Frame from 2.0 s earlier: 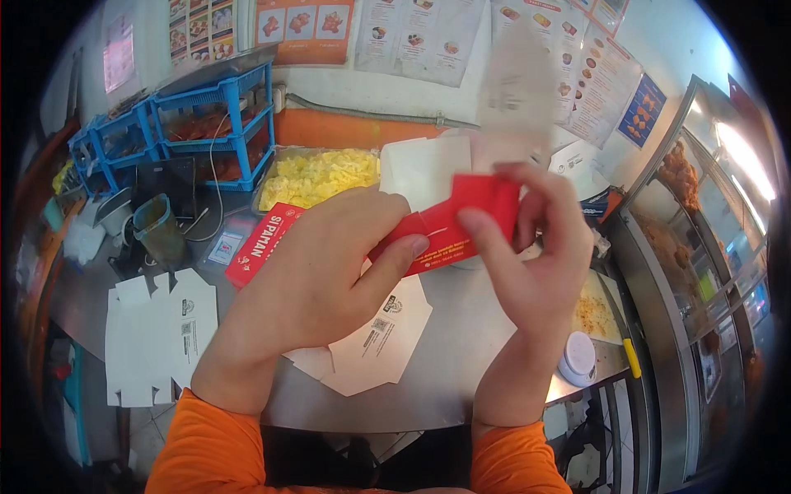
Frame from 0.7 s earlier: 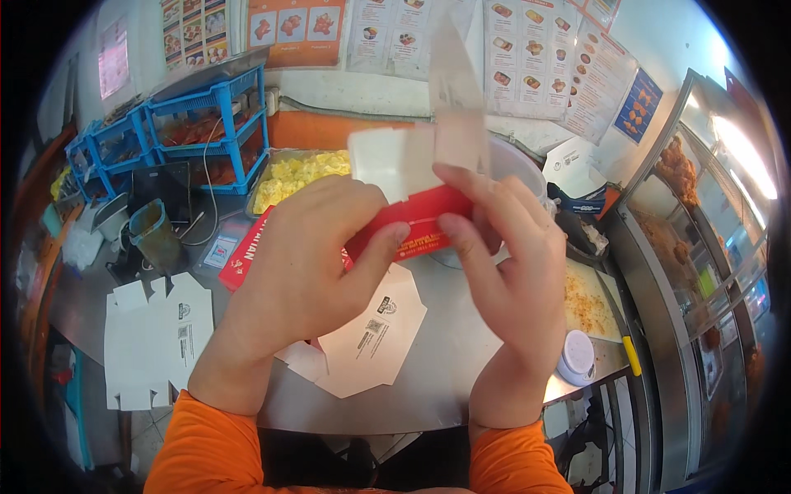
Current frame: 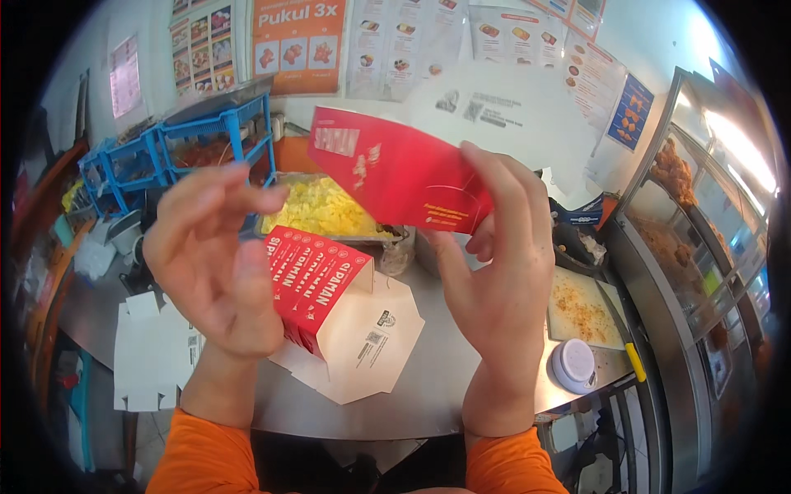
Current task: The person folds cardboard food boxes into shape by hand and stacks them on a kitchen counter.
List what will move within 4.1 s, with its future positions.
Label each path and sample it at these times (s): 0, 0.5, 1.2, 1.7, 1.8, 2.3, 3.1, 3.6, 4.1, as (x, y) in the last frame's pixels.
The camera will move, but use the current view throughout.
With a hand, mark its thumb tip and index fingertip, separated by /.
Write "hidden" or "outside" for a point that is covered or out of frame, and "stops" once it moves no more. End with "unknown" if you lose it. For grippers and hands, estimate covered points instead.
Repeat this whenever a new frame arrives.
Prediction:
red cardboard food box with white inside: (414, 167) (477, 154) (381, 333) (374, 306) (373, 305) (366, 301) (356, 297) (352, 305) (345, 314)
left hand: (251, 247)/(203, 178) (323, 335)/(323, 308) (326, 330)/(334, 296) (319, 329)/(332, 295) (318, 331)/(330, 295) (319, 331)/(328, 293) (321, 330)/(325, 292) (316, 329)/(314, 305) (306, 320)/(304, 306)
right hand: (442, 228)/(471, 151) (471, 247)/(549, 196) (381, 397)/(396, 377) (352, 352)/(351, 342) (352, 349)/(350, 339) (349, 344)/(347, 333) (326, 339)/(321, 319) (404, 278)/(406, 268) (381, 289)/(382, 279)

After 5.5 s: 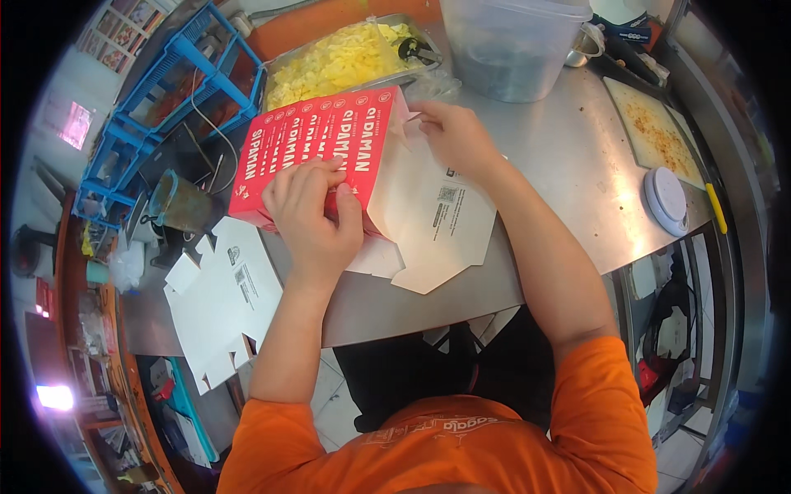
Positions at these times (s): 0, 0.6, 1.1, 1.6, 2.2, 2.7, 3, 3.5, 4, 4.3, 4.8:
left hand: (344, 189)/(340, 179) (339, 190)/(336, 178) (332, 189)/(335, 178) (336, 190)/(334, 178) (333, 189)/(335, 178) (332, 189)/(336, 179) (336, 190)/(334, 180) (342, 135)/(334, 141) (394, 83)/(382, 97) (390, 85)/(378, 99) (398, 91)/(384, 105)
right hand: (425, 125)/(409, 113) (409, 127)/(404, 118) (404, 141)/(427, 129) (411, 131)/(423, 129) (411, 129)/(412, 123) (407, 129)/(413, 126) (409, 131)/(416, 131) (422, 130)/(423, 132) (423, 129)/(417, 132) (417, 131)/(413, 132) (419, 125)/(412, 125)

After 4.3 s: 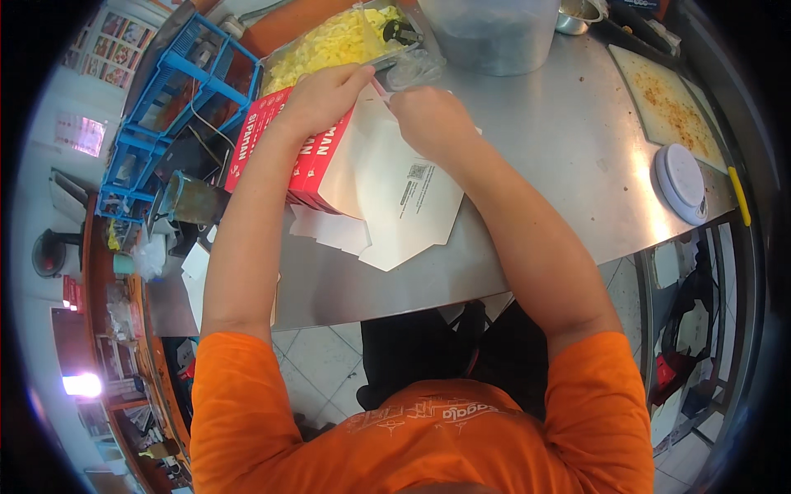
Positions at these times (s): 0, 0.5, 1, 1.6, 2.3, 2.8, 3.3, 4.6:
red and white cardboard box blank: (194, 282) (194, 282) (194, 282) (194, 282) (222, 290) (183, 301) (154, 302) (126, 291)
left hand: (368, 69)/(364, 83) (376, 75)/(369, 89) (382, 75)/(373, 88) (187, 239)/(180, 231) (207, 285)/(195, 295) (130, 290)/(124, 286) (101, 305)/(82, 287) (103, 322)/(84, 315)
right hand: (404, 111)/(401, 112) (404, 105)/(400, 105) (402, 105)/(398, 102) (448, 50)/(445, 50) (459, 57)/(455, 59) (467, 55)/(461, 57) (471, 52)/(465, 53) (464, 53)/(458, 56)

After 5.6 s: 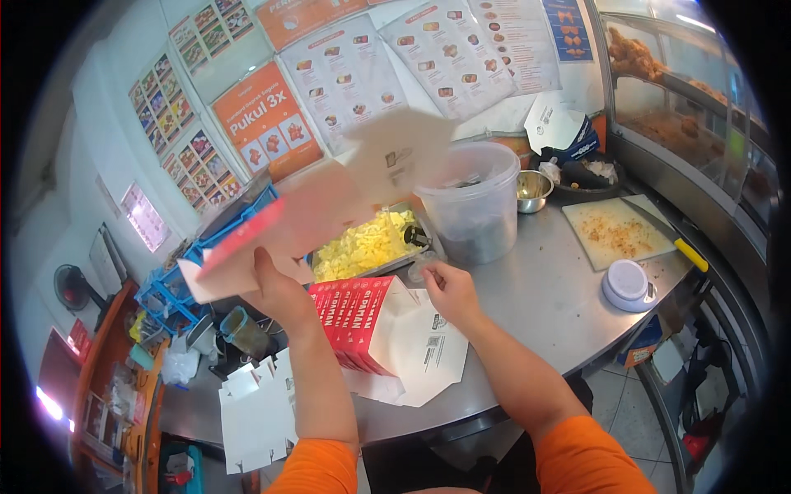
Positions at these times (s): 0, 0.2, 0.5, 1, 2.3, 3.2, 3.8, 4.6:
red and white cardboard box blank: (321, 204) (332, 209) (322, 205) (343, 219) (391, 187) (414, 192) (450, 190) (336, 206)
left hand: (255, 244)/(231, 233) (264, 241)/(236, 225) (296, 234)/(277, 223) (304, 235)/(274, 223) (300, 301)/(319, 244) (365, 279)/(345, 249) (375, 264)/(346, 258) (316, 252)/(286, 262)
right hand: (427, 273)/(427, 271) (419, 280)/(421, 281) (428, 288)/(430, 295) (344, 207)/(316, 190) (384, 217)/(370, 183) (402, 224)/(380, 183) (497, 110)/(483, 115) (444, 139)/(431, 126)

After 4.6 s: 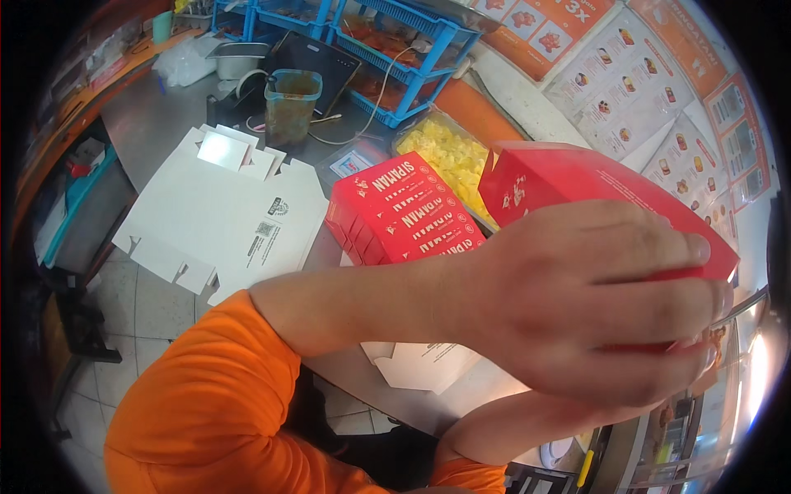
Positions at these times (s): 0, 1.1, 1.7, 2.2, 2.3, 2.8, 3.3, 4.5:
red and white cardboard box blank: (593, 191) (582, 143) (626, 206) (692, 220) (711, 223) (711, 236) (683, 224) (696, 211)
left hand: (670, 343)/(681, 338) (462, 43)/(487, 46) (569, 102)/(556, 95) (651, 289)/(678, 234) (652, 315)/(662, 294) (618, 344)/(619, 318) (601, 337)/(606, 334) (636, 334)/(648, 330)
right hand: (692, 321)/(691, 288) (649, 265)/(634, 251) (652, 325)/(645, 268) (693, 314)/(682, 265) (689, 311)/(676, 262) (696, 316)/(685, 269) (700, 329)/(689, 284) (673, 321)/(666, 283)

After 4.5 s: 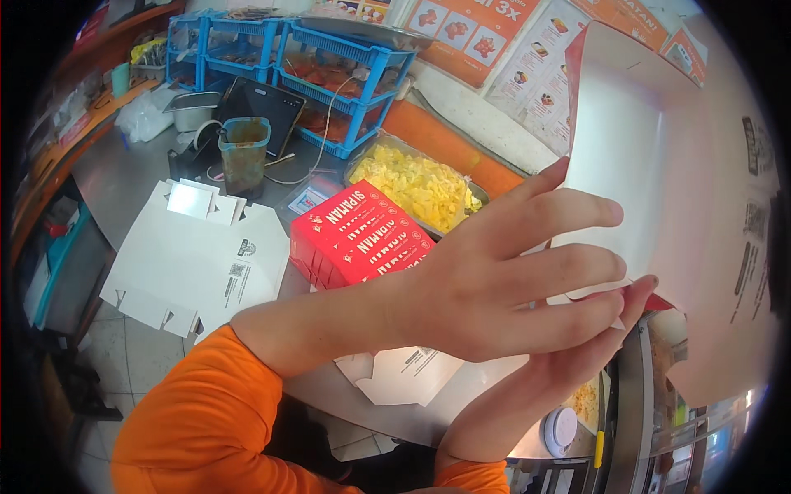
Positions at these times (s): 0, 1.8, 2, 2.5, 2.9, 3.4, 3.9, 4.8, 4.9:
red and white cardboard box blank: (637, 179) (627, 272) (622, 261) (609, 254) (632, 264) (626, 232) (614, 216) (609, 220) (605, 216)
left hand: (588, 310)/(597, 304) (582, 317)/(581, 295) (584, 319)/(578, 291) (581, 301)/(581, 265) (578, 333)/(588, 305) (575, 317)/(577, 300) (559, 293)/(559, 279) (559, 306)/(562, 291) (562, 305)/(563, 291)
right hand: (639, 290)/(626, 256) (647, 312)/(680, 306) (650, 320)/(675, 300) (638, 300)/(659, 258) (665, 341)/(677, 324) (658, 309)/(679, 292) (674, 320)/(672, 291) (665, 344)/(682, 312) (643, 314)/(667, 291)

